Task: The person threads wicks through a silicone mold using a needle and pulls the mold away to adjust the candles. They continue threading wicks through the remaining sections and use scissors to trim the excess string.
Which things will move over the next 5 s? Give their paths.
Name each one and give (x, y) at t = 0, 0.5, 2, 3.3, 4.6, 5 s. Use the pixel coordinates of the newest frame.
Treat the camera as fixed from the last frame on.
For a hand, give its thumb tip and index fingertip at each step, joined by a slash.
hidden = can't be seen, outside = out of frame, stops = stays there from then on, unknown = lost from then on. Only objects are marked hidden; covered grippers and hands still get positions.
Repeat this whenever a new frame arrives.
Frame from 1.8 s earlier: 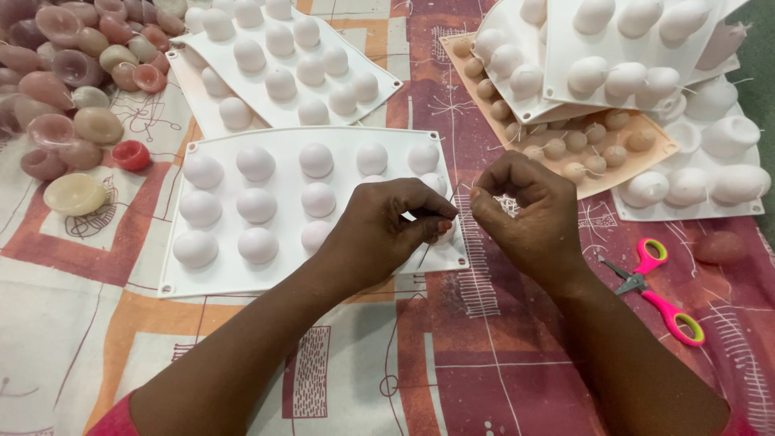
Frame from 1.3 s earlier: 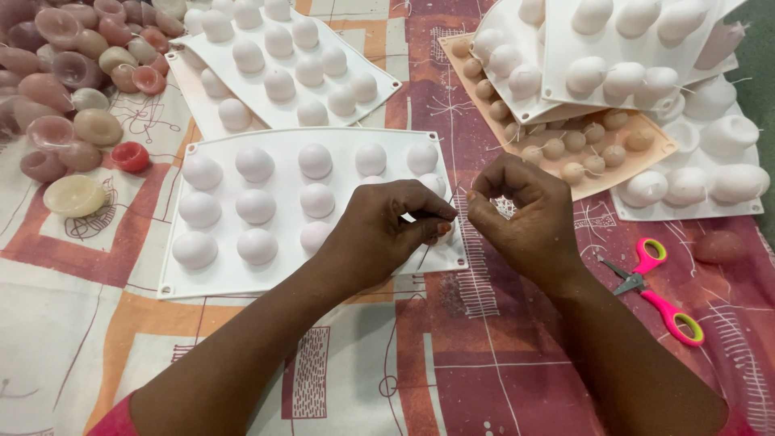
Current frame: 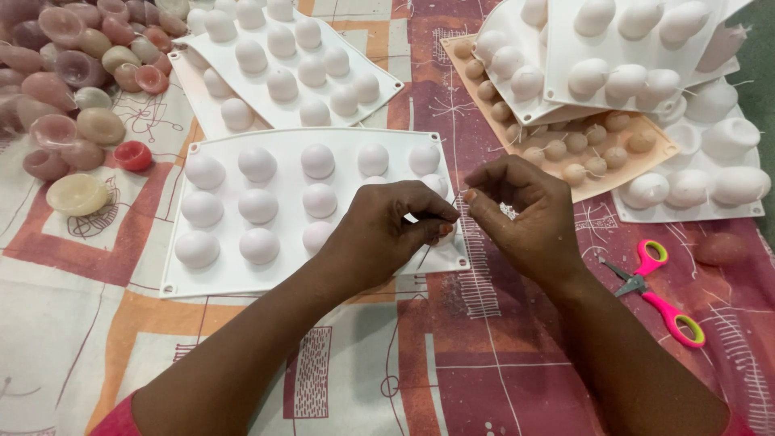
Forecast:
long metal needle: (437, 233) (424, 211) (435, 227) (438, 229) stops
left hand: (444, 229)/(454, 217) (438, 207)/(440, 197) (440, 221)/(453, 207) (443, 223)/(454, 209) (446, 230)/(457, 219) (442, 229)/(454, 218)
right hand: (470, 198)/(474, 187) (463, 198)/(462, 189) (474, 185)/(479, 187) (474, 184)/(479, 183) (480, 178)/(468, 178) (482, 179)/(470, 178)

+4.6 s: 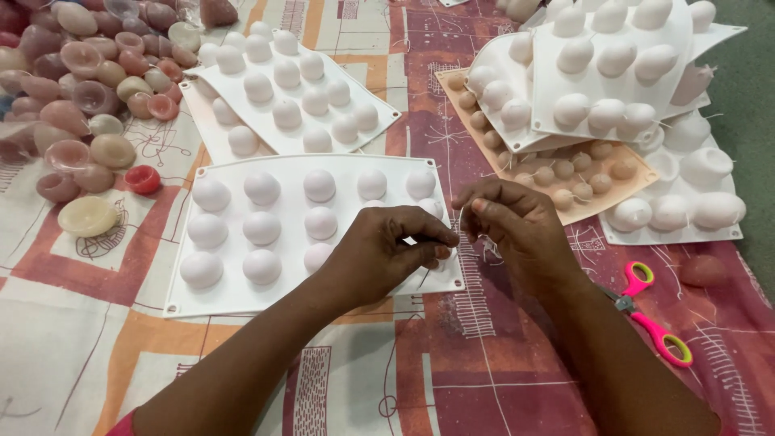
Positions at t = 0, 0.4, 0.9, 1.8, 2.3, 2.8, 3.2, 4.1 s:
long metal needle: (438, 254) (437, 253) (440, 237) (413, 227) (410, 234) (407, 233) (383, 174) hidden
short white wick: (460, 218) (458, 219) (465, 216) (427, 215) (417, 225) (405, 234) (395, 222) (377, 201)
left hand: (442, 252)/(452, 242) (439, 251)/(450, 241) (418, 246)/(423, 223) (394, 262)/(393, 213) (398, 258)/(399, 207) (404, 253)/(404, 201) (393, 206)/(388, 140) (385, 198)/(379, 152)
right hand: (475, 205)/(463, 204) (476, 206)/(465, 204) (478, 203)/(467, 206) (441, 205)/(434, 197) (433, 211)/(426, 204) (412, 222)/(408, 215) (410, 257)/(419, 252) (413, 240)/(406, 244)

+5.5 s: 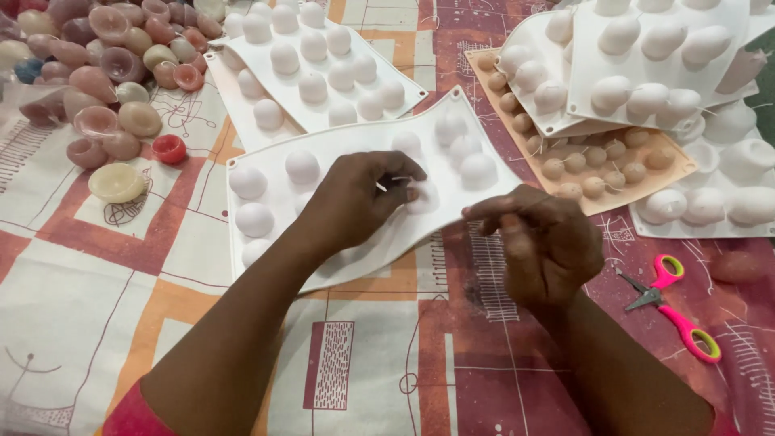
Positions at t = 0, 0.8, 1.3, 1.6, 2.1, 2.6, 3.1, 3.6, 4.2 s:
white silicone mold with fifteen round domes: (361, 195) (350, 209) stops
long metal needle: hidden (441, 202) (429, 201) (427, 207) (443, 227) (425, 231) (444, 223) (446, 227) (448, 228)
short white wick: (401, 179) (416, 240) stops
short white wick: hidden hidden (529, 206) (538, 162) (456, 199) (456, 199) (471, 192) stops
left hand: (412, 193)/(416, 177) (445, 188)/(450, 179) (440, 186)/(435, 129) (438, 191)/(445, 154) (462, 210)/(459, 198) (450, 202)/(443, 211) (450, 217)/(444, 186) (454, 221)/(447, 190) (456, 224)/(450, 193)
right hand: (502, 216)/(496, 208) (464, 204)/(462, 193) (534, 208)/(536, 203) (534, 177)/(538, 176) (475, 208)/(474, 203) (467, 206)/(469, 204) (477, 198)/(482, 198) stops

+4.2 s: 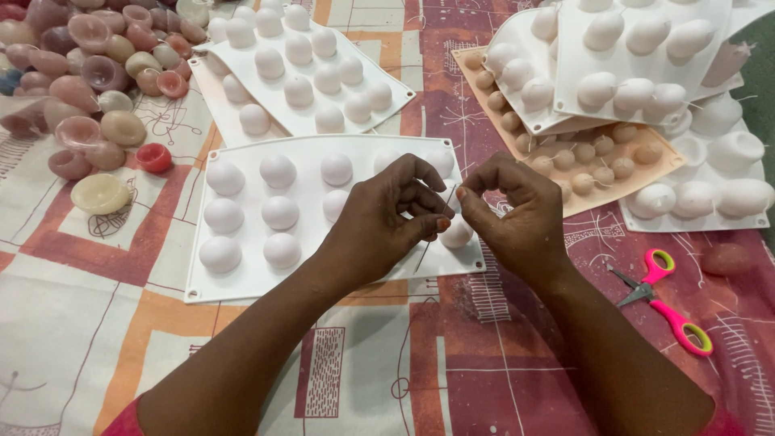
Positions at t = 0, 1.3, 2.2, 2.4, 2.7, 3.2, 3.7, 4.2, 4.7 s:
white silicone mold with fifteen round domes: (337, 210) (337, 210) (339, 214) (341, 214) (341, 213) (343, 195) (371, 208) (362, 202) (360, 203)
long metal needle: (436, 228) (438, 178) (423, 198) (416, 204) (412, 198) (378, 132) hidden hidden hidden
short white wick: (457, 188) (475, 165) (439, 196) (428, 204) (422, 201) (412, 197) (405, 193) (398, 172) (398, 171)
left hand: (444, 223)/(437, 193) (380, 200)/(367, 163) (405, 210)/(406, 160) (406, 213)/(410, 164) (404, 201)/(406, 158) (391, 171)/(383, 98) (402, 187)/(412, 135) (396, 178)/(375, 103) (394, 178)/(373, 105)
right hand: (463, 195)/(467, 195) (491, 163)/(487, 160) (450, 199)/(445, 187) (435, 211)/(432, 199) (457, 187)/(458, 154) (451, 212)/(443, 202) (456, 207)/(445, 196) (464, 201)/(455, 184) (464, 209)/(467, 186)

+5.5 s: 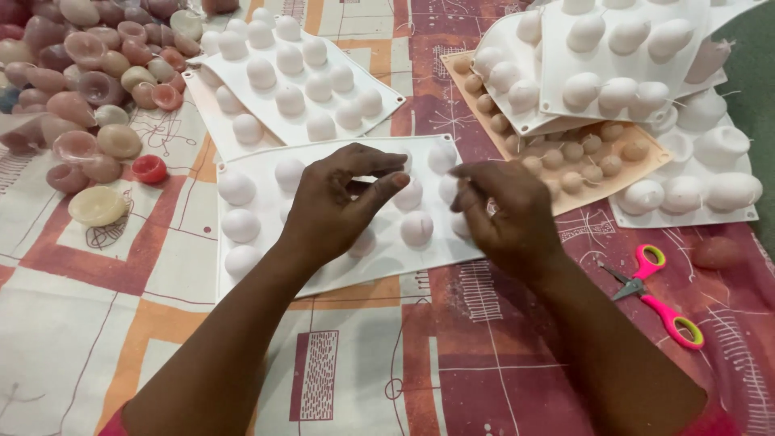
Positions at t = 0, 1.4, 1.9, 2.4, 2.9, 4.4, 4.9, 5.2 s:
white silicone mold with fifteen round domes: (351, 210) (333, 213) stops
long metal needle: hidden (416, 233) hidden hidden hidden (420, 209) (427, 189) (426, 192)
short white wick: hidden (465, 213) (461, 231) (453, 222) (434, 202) (435, 203) (433, 204) (449, 196)
left hand: (400, 186)/(403, 166) (426, 215)/(436, 190) (450, 235)/(447, 215) (430, 222)/(421, 218) (424, 208)/(417, 207) (426, 208)/(426, 208) (432, 202)/(421, 211) (432, 201)/(431, 204)
right hand: (470, 180)/(461, 171) (476, 215)/(475, 215) (471, 230)/(464, 230) (480, 223)/(474, 224) (455, 212)/(447, 196) (447, 215)/(437, 199) (450, 215)/(438, 202) (458, 197)/(455, 192)

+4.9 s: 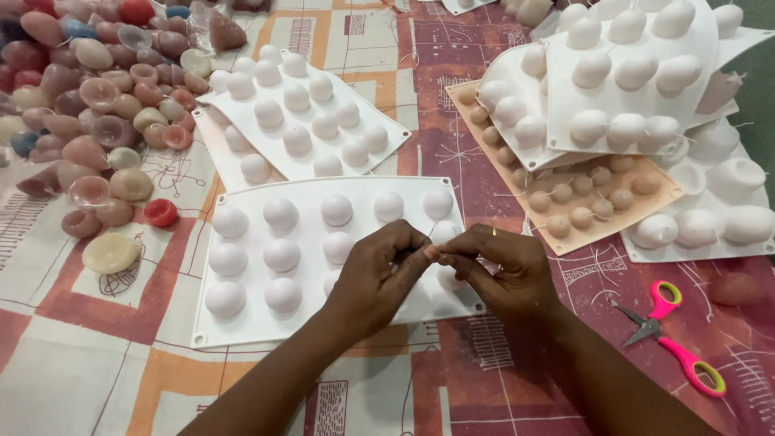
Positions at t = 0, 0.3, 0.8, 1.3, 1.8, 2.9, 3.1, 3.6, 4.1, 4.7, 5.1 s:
long metal needle: (429, 237) (428, 239) (435, 245) (438, 247) (438, 251) (437, 244) (449, 212) (427, 199) (421, 202) (427, 203) (415, 206)
short white wick: (435, 252) (450, 243) (454, 216) (456, 214) (454, 218) (457, 225) (482, 204) (455, 214) (447, 224) (442, 220) (417, 220)
left hand: (434, 252)/(424, 258) (433, 249)/(433, 250) (439, 249)/(432, 234) (441, 254)/(438, 239) (441, 257)/(439, 242) (425, 235)/(414, 218) (384, 198)/(373, 163) (392, 212)/(395, 177) (395, 205)/(400, 172) (399, 201)/(407, 173) (403, 203)/(409, 181)
right hand: (451, 261)/(440, 249) (459, 244)/(457, 239) (460, 222)/(463, 214) (460, 221)/(463, 217) (463, 219)/(458, 201) (463, 232)/(455, 223) (482, 215)/(477, 205) (456, 217)/(455, 207) (450, 220)/(447, 208) (445, 220)/(443, 204) (426, 220)/(422, 204)

